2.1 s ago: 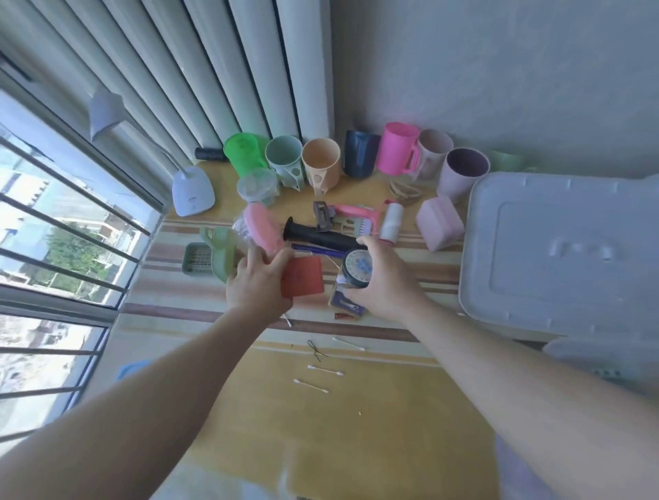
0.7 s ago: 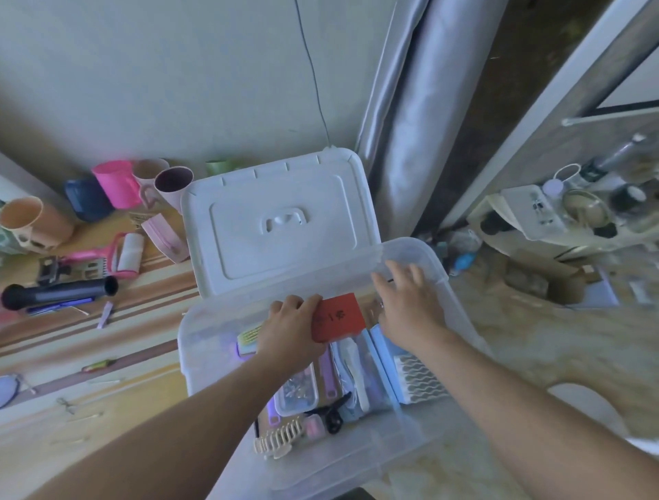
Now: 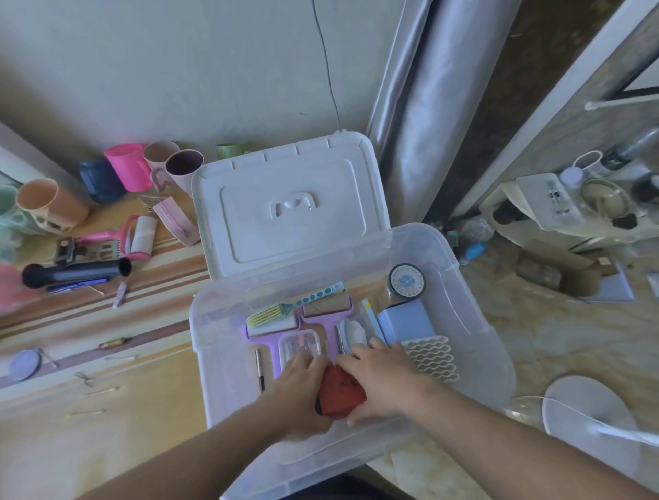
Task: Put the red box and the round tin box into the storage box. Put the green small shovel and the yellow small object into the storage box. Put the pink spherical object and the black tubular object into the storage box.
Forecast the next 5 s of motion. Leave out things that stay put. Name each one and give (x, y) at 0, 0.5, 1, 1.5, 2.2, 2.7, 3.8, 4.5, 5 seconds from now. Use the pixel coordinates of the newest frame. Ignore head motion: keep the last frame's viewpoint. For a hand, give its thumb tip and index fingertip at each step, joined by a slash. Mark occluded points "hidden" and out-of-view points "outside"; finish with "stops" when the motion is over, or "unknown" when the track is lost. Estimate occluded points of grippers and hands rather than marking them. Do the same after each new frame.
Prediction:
red box: (339, 392) (358, 397) stops
small green shovel: outside outside outside outside (56, 335) (266, 322) (289, 381) hidden hidden
small yellow object: (113, 342) (113, 342) (113, 342) (106, 344) (66, 343) (297, 386) hidden hidden hidden
black tube: (76, 272) (76, 272) (76, 272) (76, 272) (76, 272) (76, 272) (76, 272) (68, 272) (90, 285)
left hand: (335, 418)/(331, 368) (304, 370)/(312, 330) (67, 372)/(68, 349) outside (10, 375)/outside (225, 363)/(235, 360) (269, 369)/(280, 351) outside (2, 325)/outside
right hand: (347, 422)/(345, 368) (310, 377)/(308, 327) (113, 340)/(113, 311) (109, 344)/(114, 339) (68, 349)/(72, 348) (309, 392)/(315, 391) (281, 365)/(271, 351) (68, 272)/(73, 262) (103, 292)/(98, 279)

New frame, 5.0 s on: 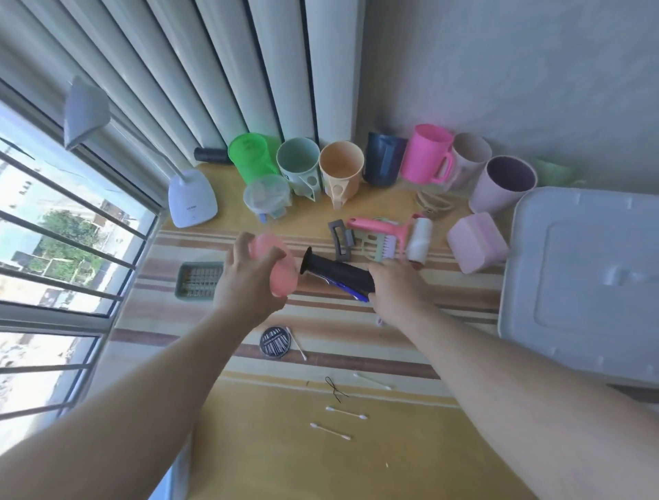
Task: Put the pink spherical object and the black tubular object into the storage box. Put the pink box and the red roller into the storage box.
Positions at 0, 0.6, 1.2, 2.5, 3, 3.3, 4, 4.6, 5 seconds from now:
pink spherical container: (276, 264) (538, 390) outside outside outside stops
black tube: (340, 272) (649, 406) outside outside outside stops
pink box: (477, 242) (477, 242) (477, 242) (477, 242) (477, 242) (477, 242) (463, 249) (481, 284) outside
red lint roller: (408, 237) (408, 237) (408, 237) (408, 237) (408, 237) (408, 237) (409, 246) (422, 305) outside
left hand: (283, 300)/(282, 257) outside/(593, 409) outside outside outside (497, 386)/(509, 350) (387, 244)/(393, 230) (400, 317)/(395, 318) outside
right hand: (375, 297)/(373, 281) outside outside outside outside (624, 377)/(610, 335) (477, 255)/(476, 203) (500, 331)/(506, 275) outside

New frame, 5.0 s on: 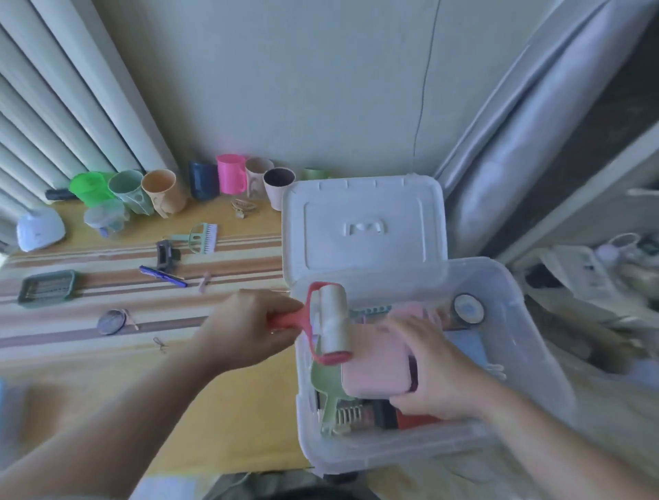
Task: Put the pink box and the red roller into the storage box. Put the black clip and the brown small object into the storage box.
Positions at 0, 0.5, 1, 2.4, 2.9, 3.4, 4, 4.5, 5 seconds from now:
pink box: (376, 361) (335, 404) (348, 401) stops
red lint roller: (322, 322) (359, 336) (387, 322) hidden hidden (354, 326) stops
black hair clip: (166, 256) (166, 256) (166, 256) (180, 256) (192, 260) (295, 285) (342, 333) (354, 325) (336, 320)
brown hair clip: (243, 207) (243, 207) (243, 207) (243, 207) (223, 236) (372, 290) (354, 354) (349, 353) (344, 352)
left hand: (287, 328)/(286, 325) (338, 357)/(330, 361) (368, 335)/(368, 327) (179, 257)/(172, 228) (185, 261)/(187, 237) (316, 292)/(301, 268) (356, 341)/(357, 308) (367, 342)/(355, 319) (323, 338)/(317, 321)
right hand: (391, 400)/(374, 330) (363, 437)/(353, 396) (390, 347)/(390, 320) (230, 228)/(234, 207) (213, 245)/(216, 230) (363, 305)/(356, 276) (350, 367)/(346, 344) (371, 335)/(369, 332) (343, 332)/(342, 309)

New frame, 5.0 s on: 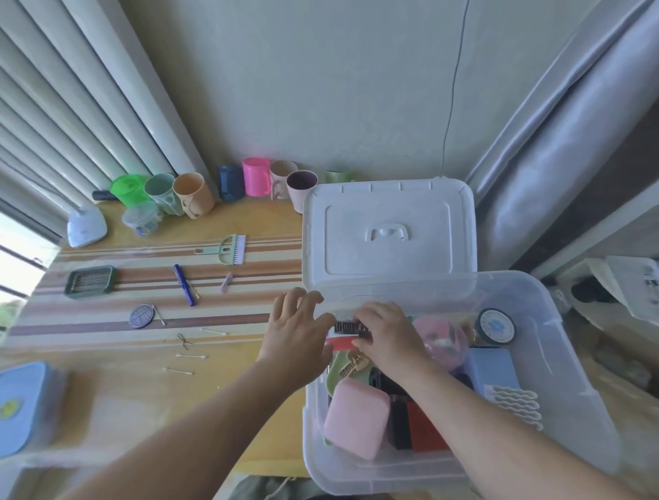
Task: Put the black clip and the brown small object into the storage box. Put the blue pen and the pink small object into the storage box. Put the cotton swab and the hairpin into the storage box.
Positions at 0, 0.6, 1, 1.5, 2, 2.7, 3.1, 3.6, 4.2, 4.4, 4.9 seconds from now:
blue pen: (184, 285) (184, 285) (188, 292) (197, 287) (379, 414) (389, 452) (374, 452) stops
small pink clip: (227, 281) (227, 281) (225, 284) (209, 273) (406, 391) (425, 446) (434, 446) stops
left hand: (331, 348)/(327, 330) (179, 307)/(189, 290) (172, 284)/(189, 273) (176, 291)/(181, 288) (344, 407)/(344, 397) (370, 437)/(374, 424) (327, 342)/(339, 333) (175, 329)/(186, 321) (179, 314)/(185, 310) (179, 320)/(187, 314) (170, 353)/(170, 327)
right hand: (354, 343)/(354, 319) (240, 269)/(232, 267) (231, 286)/(225, 283) (200, 270)/(216, 282) (401, 394)/(421, 401) (428, 444)/(425, 432) (364, 353)/(359, 336) (280, 293)/(269, 292) (275, 301)/(265, 295) (229, 319)/(212, 315) (212, 335)/(223, 321)

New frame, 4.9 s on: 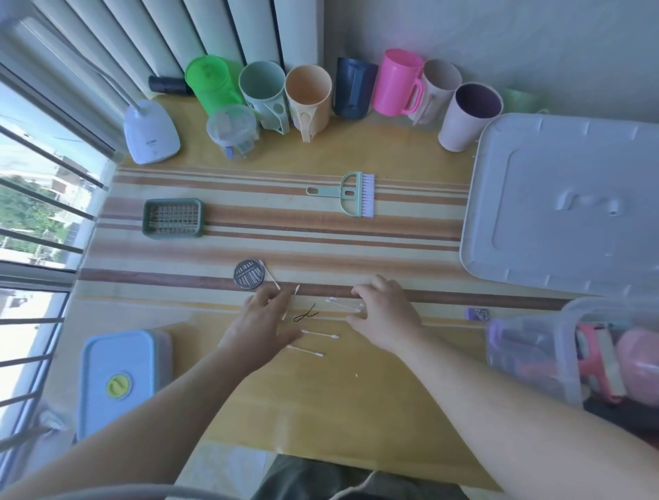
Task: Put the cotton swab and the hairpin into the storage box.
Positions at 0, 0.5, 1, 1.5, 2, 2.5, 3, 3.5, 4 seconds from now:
bunch of cotton swabs: (320, 334) (311, 342) (310, 350) (311, 354) (353, 341) (400, 352) outside (640, 474) (640, 474)
thin black hairpin: (306, 313) (300, 341) (303, 350) hidden hidden hidden hidden hidden hidden
left hand: (300, 332)/(292, 296) (297, 354)/(299, 338) (263, 289)/(275, 270) (307, 320)/(310, 310) (310, 374)/(303, 370) (379, 348)/(384, 345) outside outside (446, 317)/(462, 299)
right hand: (347, 313)/(354, 294) (312, 364)/(318, 339) (321, 363)/(311, 317) (341, 354)/(336, 350) (386, 345)/(373, 340) (477, 400)/(485, 406) outside outside (530, 290)/(522, 294)

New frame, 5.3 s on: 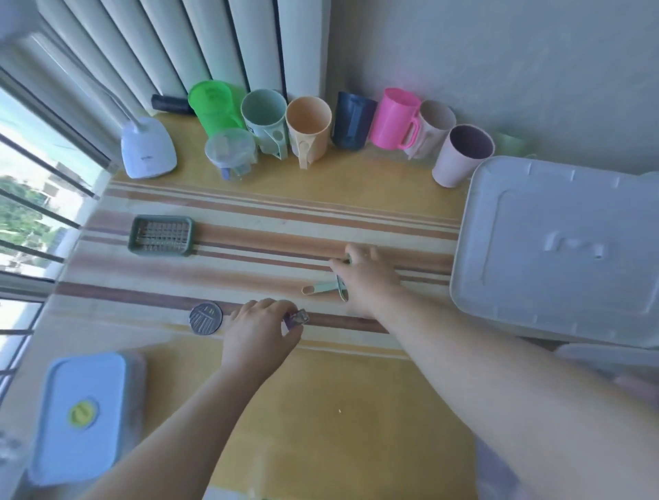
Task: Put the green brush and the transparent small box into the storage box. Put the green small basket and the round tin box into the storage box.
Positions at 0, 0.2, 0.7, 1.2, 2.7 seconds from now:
small green brush: (339, 286) (361, 312) outside outside hidden
small transparent box: (297, 319) (307, 325) outside outside hidden
left hand: (298, 326)/(295, 319) (308, 335)/(307, 319) outside outside (147, 272)/(160, 227)
right hand: (347, 302)/(333, 264) (362, 330)/(356, 292) outside outside (205, 316)/(187, 284)

